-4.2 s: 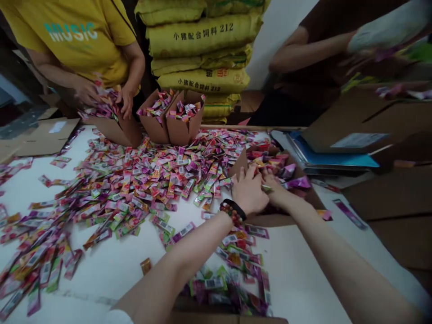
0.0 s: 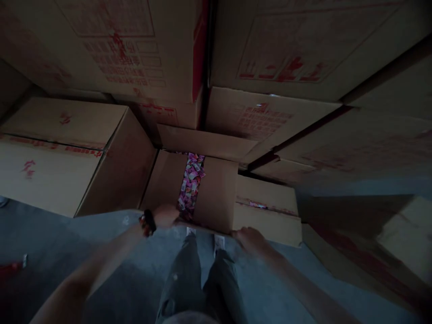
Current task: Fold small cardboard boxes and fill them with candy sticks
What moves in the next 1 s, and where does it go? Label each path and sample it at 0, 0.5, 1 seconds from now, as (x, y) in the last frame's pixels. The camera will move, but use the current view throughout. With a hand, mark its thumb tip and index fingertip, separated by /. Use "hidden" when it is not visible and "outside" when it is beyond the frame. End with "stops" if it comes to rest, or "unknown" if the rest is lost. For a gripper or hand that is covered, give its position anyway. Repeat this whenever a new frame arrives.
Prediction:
large cardboard carton of candy sticks: (192, 187) (209, 218) (209, 210)
right hand: (241, 241)/(234, 243) (302, 283)/(295, 288) (222, 220)/(212, 215)

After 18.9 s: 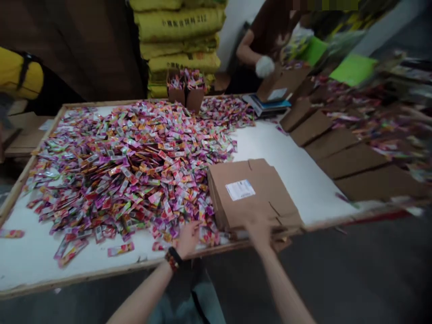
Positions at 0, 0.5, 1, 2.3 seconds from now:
flat small cardboard box with white label: (254, 193) (210, 212) (131, 246) (45, 259)

